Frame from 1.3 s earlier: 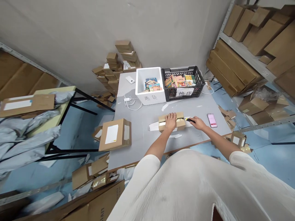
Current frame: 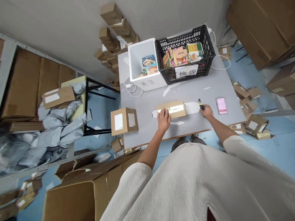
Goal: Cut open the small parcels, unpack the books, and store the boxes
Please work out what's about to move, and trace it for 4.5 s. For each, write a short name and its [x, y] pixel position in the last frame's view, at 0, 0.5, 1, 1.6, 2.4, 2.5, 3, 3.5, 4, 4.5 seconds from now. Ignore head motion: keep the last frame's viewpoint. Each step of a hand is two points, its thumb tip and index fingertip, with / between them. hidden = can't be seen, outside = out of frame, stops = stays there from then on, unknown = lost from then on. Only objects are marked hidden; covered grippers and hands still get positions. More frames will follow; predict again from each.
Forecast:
left hand: [170, 116]/[168, 109] [170, 115]/[167, 108] [166, 115]/[156, 106] [166, 116]/[163, 111] [166, 122]/[171, 114] [165, 122]/[165, 113] [166, 122]/[160, 104] [167, 122]/[162, 102] stops
right hand: [200, 109]/[203, 107] [183, 110]/[183, 103] [184, 109]/[185, 99] [180, 100]/[179, 99] [176, 108]/[178, 96] [177, 107]/[178, 96] [192, 105]/[199, 95] [185, 102]/[181, 95] [173, 114]/[171, 113] [175, 114]/[173, 115]

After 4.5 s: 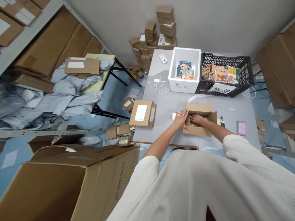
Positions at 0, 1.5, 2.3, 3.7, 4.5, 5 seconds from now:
oblong taped cardboard box: [199, 120] [194, 116] [194, 117] [197, 106] [178, 105] [176, 105]
small pink book: hidden [229, 113] [227, 123] [221, 124] [221, 124] [222, 119]
translucent white wrapping sheet: hidden [226, 110] [226, 121] [220, 123] [220, 123] [220, 117]
left hand: [189, 130]/[189, 110] [185, 127]/[187, 109] [187, 127]/[187, 110] [182, 112]/[183, 104] [181, 113]/[184, 108] [204, 123]/[206, 119]
right hand: [194, 123]/[192, 123] [229, 115]/[231, 117] [215, 118]/[212, 118] [209, 115]/[211, 108] [201, 115]/[202, 110] [217, 125]/[218, 121]

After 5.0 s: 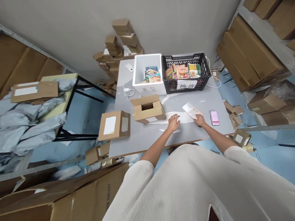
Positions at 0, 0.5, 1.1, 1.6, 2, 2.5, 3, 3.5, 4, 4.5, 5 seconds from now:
small pink book: [195, 113] [193, 112] [185, 119] [187, 120] [188, 118] [182, 119] [181, 119] [194, 118] [190, 118] [195, 115] [194, 117]
translucent white wrapping sheet: [192, 111] [191, 110] [186, 114] [188, 116] [194, 115] [191, 116] [191, 116] [187, 116] [185, 114] [185, 114] [188, 114]
left hand: [179, 121]/[180, 117] [185, 126]/[185, 122] [182, 122]/[179, 119] [186, 126]/[183, 121] [184, 120]/[184, 117] [179, 126]/[182, 122] [177, 130]/[177, 123] [178, 123]/[177, 121] [177, 118]/[178, 118] [183, 120]/[183, 118] [187, 119]/[188, 117]
right hand: [193, 119]/[194, 115] [195, 117]/[196, 110] [188, 120]/[187, 118] [188, 121]/[189, 122] [188, 118]/[189, 118] [187, 122]/[187, 120] [183, 123]/[186, 121] [199, 121]/[199, 119] [193, 121]/[192, 120] [198, 118]/[198, 117] [198, 119]/[197, 119]

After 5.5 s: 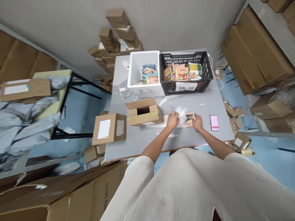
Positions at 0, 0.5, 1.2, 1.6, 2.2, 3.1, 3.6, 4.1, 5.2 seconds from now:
small pink book: [190, 119] [190, 119] [190, 119] [190, 119] [190, 119] [189, 120] [189, 118] [184, 118] [183, 119]
translucent white wrapping sheet: [181, 115] [153, 103] [146, 109] [145, 111] stops
left hand: [177, 118]/[179, 117] [153, 110]/[154, 107] [142, 113]/[142, 110] [143, 118]/[145, 115] [143, 116]/[145, 112] [181, 124]/[184, 120] [188, 130]/[190, 124] [184, 131]/[186, 126] [180, 127]/[180, 121]
right hand: [193, 118]/[193, 115] [157, 113]/[155, 106] [149, 119]/[145, 117] [150, 118]/[147, 116] [152, 116]/[148, 114] [194, 122]/[191, 119] [191, 123]/[190, 120] [187, 123]/[184, 119] [185, 124]/[184, 120]

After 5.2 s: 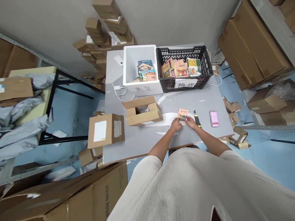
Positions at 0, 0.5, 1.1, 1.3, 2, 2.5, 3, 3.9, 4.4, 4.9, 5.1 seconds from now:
small pink book: [183, 116] [182, 119] [185, 115] [181, 114] [186, 117] [181, 116] [180, 110] [172, 78] [181, 71] stops
left hand: [181, 124]/[180, 119] [179, 123]/[179, 122] [184, 117]/[185, 117] [184, 115]/[183, 116] [180, 116]/[178, 116] [179, 113]/[180, 114] [177, 108]/[177, 110] [168, 85]/[166, 84] [167, 91]/[165, 89] [155, 105]/[155, 102] [145, 114]/[143, 109]
right hand: [185, 121]/[184, 117] [184, 122]/[184, 120] [186, 118]/[186, 116] [184, 121]/[182, 118] [187, 118]/[187, 116] [185, 119]/[184, 115] [185, 114]/[186, 113] [176, 83]/[178, 82] [177, 90]/[177, 89] [171, 103]/[171, 102] [164, 107]/[164, 105]

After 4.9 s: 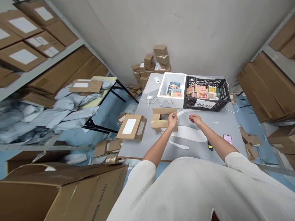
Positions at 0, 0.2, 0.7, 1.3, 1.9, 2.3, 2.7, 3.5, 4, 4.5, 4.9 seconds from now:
oblong taped cardboard box: [164, 120] [165, 120] [166, 120] [169, 122] [172, 127] [152, 127] [109, 131] hidden hidden hidden hidden
square cardboard parcel with white label: [132, 127] [132, 127] [132, 127] [132, 127] [132, 127] [132, 127] [132, 127] [136, 128] [140, 127] [166, 124] [183, 129]
left hand: [176, 116]/[177, 114] [166, 121]/[166, 116] [158, 125]/[152, 119] [159, 125]/[157, 119] [161, 134]/[158, 126] [139, 140]/[131, 132] [92, 150]/[79, 144] [109, 146]/[108, 138] [129, 138]/[129, 131] [157, 135]/[157, 127] [176, 141]/[176, 134]
right hand: [189, 117]/[189, 116] [183, 119]/[183, 117] [176, 121]/[178, 112] [177, 122]/[177, 119] [184, 132]/[182, 125] [165, 132]/[162, 124] [120, 137]/[116, 129] [134, 133]/[134, 130] [138, 136]/[140, 134] [167, 134]/[167, 131] [188, 140]/[187, 136]

